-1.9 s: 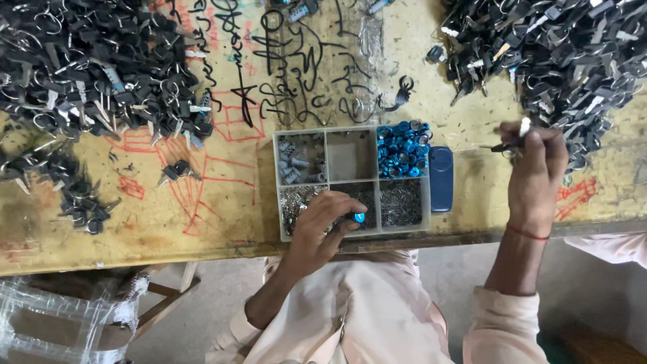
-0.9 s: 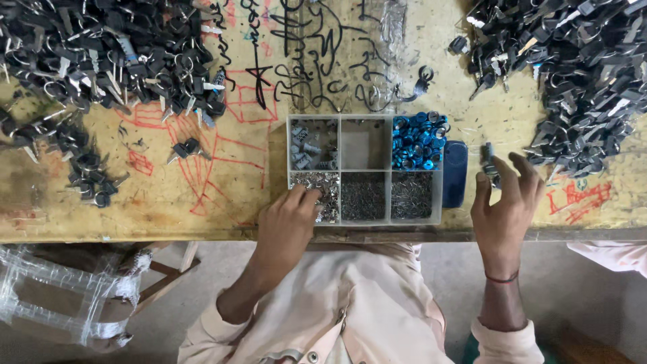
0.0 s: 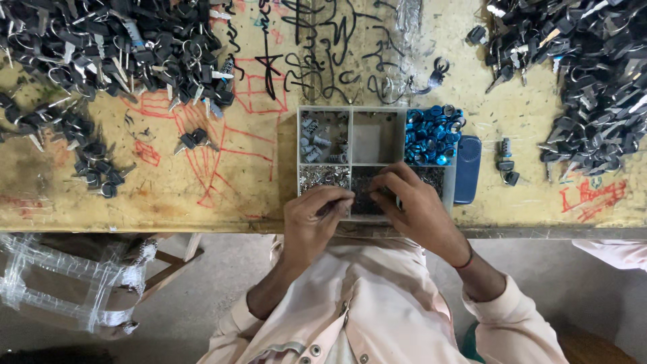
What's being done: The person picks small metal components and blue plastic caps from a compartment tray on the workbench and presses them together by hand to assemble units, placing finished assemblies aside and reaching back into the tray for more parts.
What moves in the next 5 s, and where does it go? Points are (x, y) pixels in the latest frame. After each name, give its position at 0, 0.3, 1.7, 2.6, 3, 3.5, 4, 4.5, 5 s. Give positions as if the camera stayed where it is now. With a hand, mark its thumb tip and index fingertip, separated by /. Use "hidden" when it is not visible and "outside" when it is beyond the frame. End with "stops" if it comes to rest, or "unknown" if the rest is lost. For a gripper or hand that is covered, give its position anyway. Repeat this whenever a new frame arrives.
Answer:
grey lock cylinder: hidden hidden hidden hidden hidden hidden (366, 182) (368, 204) (375, 214)
left hand: (347, 202)/(348, 193) (361, 205)/(365, 195) (361, 207)/(361, 201) (369, 213)/(372, 206) (366, 218)/(370, 213) (355, 216)/(358, 211) (351, 205)/(354, 205) (361, 215)/(357, 215) (370, 220)/(372, 209)
right hand: (375, 200)/(376, 190) (376, 205)/(371, 204) (422, 206)/(426, 192) (385, 217)/(384, 211) (383, 220)/(382, 210) (373, 199)/(372, 182) (375, 191)/(360, 172) (400, 219)/(373, 203) (435, 168)/(439, 162)

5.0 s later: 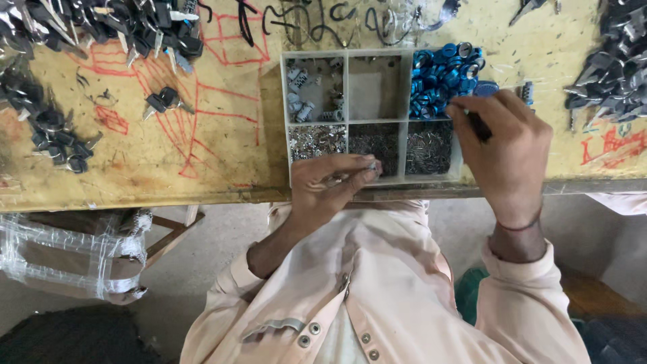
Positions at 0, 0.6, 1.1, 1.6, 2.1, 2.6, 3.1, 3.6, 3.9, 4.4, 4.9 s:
black-headed keys on a ring: (521, 116) (521, 116) (521, 116) (521, 116) (503, 128) (542, 132) (393, 152) (371, 158) outside hidden hidden
grey lock cylinder with blue cap: (528, 93) (528, 93) (528, 93) (528, 93) (515, 108) (540, 115) (508, 83) (459, 36) outside hidden hidden
grey lock cylinder: (372, 167) (379, 165) (381, 167) (378, 183) (366, 156) (378, 167) (367, 158) (371, 172) outside hidden hidden
shiny blue cap: hidden (416, 148) (389, 165) (381, 161) (371, 156) (385, 167) (379, 169) (373, 171) hidden hidden hidden
left hand: (367, 173)/(369, 162) (369, 177)/(378, 167) (364, 189)/(378, 173) (373, 192)/(382, 164) (365, 159)/(369, 144) (381, 173)/(384, 154) (363, 171)/(370, 152) (362, 182)/(363, 168) (337, 172)/(337, 174) (311, 157)/(304, 151) (324, 156)/(323, 149)
right hand: (440, 113)/(445, 106) (424, 161)/(415, 142) (400, 167)/(396, 159) (389, 184)/(388, 156) (499, 141)/(520, 141) (525, 137)/(538, 125) (388, 167)/(401, 147) (364, 205)/(374, 145) (432, 74)/outside (366, 159)/(371, 149) (365, 161)/(367, 151)

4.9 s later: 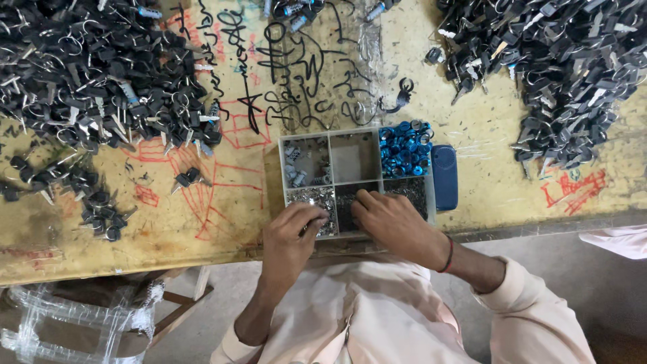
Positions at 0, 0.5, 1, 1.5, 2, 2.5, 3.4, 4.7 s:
left hand: (323, 219)/(321, 213) (340, 222)/(340, 215) (350, 219)/(353, 213) (351, 224)/(356, 216) (353, 227)/(355, 222) (360, 226)/(359, 219) (355, 221)/(355, 216) (368, 218)/(373, 216)
right hand: (360, 221)/(361, 212) (361, 218)/(361, 211) (364, 220)/(363, 218) (364, 224)/(362, 222) (364, 225)/(356, 193) (393, 187)/(392, 178) (411, 218)/(417, 210) (418, 214)/(416, 203)

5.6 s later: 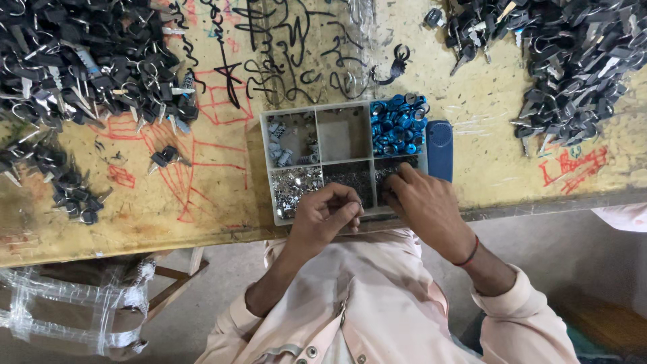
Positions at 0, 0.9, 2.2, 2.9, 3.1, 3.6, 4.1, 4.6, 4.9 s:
grey lock cylinder: hidden hidden hidden (344, 185) (357, 193) (349, 197) (357, 206) (369, 197) (365, 205)
shiny blue cap: hidden hidden hidden hidden hidden hidden hidden (379, 196) (368, 204)
left hand: (353, 207)/(355, 205) (351, 211)/(354, 206) (338, 211)/(339, 209) (336, 199)/(337, 197) (347, 202)/(347, 203) (346, 201)/(341, 203) (352, 211)/(351, 201) (360, 221)/(364, 208) (353, 221)/(357, 207)
right hand: (385, 196)/(390, 191) (365, 211)/(366, 207) (302, 135)/(289, 126) (353, 191)/(338, 174) (371, 195)/(352, 182) (383, 207)/(353, 192) (391, 127)/(393, 123) (387, 197)/(385, 189) (374, 203)/(376, 198)

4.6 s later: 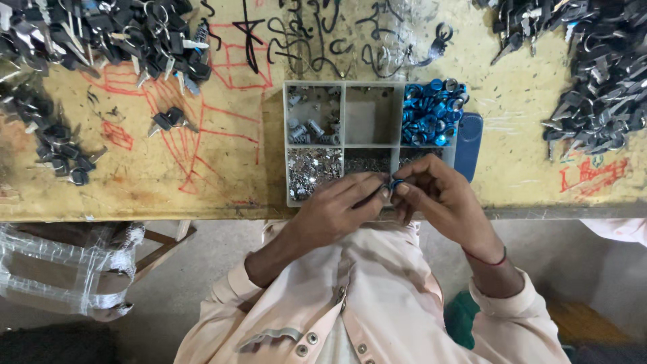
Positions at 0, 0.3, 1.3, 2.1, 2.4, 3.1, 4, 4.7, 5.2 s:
grey lock cylinder: (386, 185) (379, 193) (362, 188) (394, 233) hidden hidden hidden hidden hidden
shiny blue cap: (395, 185) (382, 192) (367, 189) (399, 229) hidden hidden hidden hidden hidden
black-headed keys on a ring: hidden hidden (562, 56) (408, 222) hidden hidden hidden hidden hidden
left hand: (373, 209)/(380, 196) (365, 208)/(372, 194) (368, 196)/(369, 179) (358, 232)/(357, 198) (310, 192)/(312, 177) (320, 189)/(315, 187) (329, 191)/(332, 178) (362, 183)/(365, 174) (361, 193)/(366, 188)
right hand: (404, 187)/(402, 178) (387, 191)/(389, 186) (553, 56)/(565, 53) (408, 226)/(367, 183) (373, 162)/(376, 153) (372, 183)/(375, 174) (370, 176)/(373, 167) (376, 181)/(368, 176) (374, 189)/(383, 166)

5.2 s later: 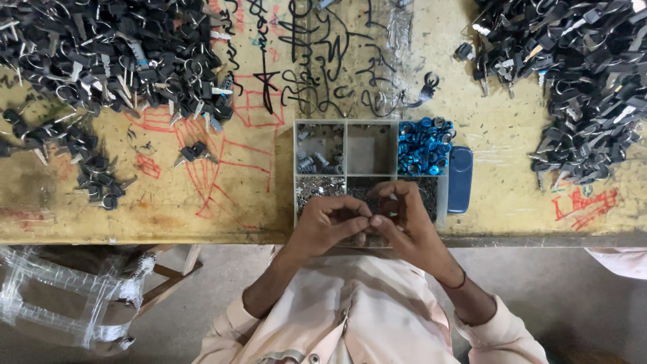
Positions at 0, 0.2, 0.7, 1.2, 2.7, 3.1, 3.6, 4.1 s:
grey lock cylinder: hidden hidden hidden hidden hidden (357, 158) (385, 225) (375, 224)
left hand: (365, 221)/(369, 217) (364, 222)/(365, 216) (362, 217)/(362, 210) (374, 228)/(379, 225) (349, 221)/(353, 218) (344, 223)/(348, 218) (372, 228)/(372, 226) (372, 228)/(366, 226)
right hand: (376, 218)/(384, 196) (374, 220)/(370, 200) (420, 211)/(428, 203) (386, 241)/(392, 234) (367, 177)/(354, 167) (358, 171)/(368, 151) (395, 229)/(383, 210) (400, 236)/(379, 217)

